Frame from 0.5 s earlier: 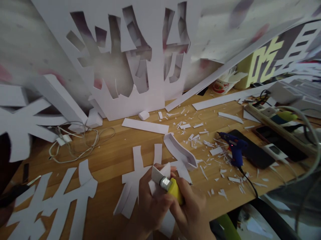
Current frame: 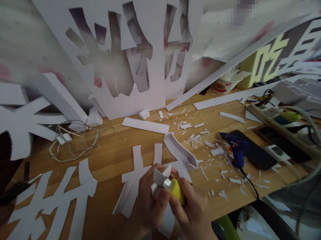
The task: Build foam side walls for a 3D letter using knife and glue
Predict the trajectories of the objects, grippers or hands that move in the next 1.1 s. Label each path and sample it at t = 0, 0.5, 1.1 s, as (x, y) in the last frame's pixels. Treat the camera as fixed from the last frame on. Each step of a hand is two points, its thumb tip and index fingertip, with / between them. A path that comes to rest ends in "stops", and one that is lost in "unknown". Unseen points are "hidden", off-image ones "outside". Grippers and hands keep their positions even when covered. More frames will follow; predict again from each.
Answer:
short white foam strip: (161, 179) (160, 180) (155, 177)
left hand: (167, 188)/(175, 173) (170, 185)/(176, 178) (169, 195)/(168, 172)
right hand: (168, 194)/(169, 185) (169, 189)/(172, 188) (171, 187)/(172, 183)

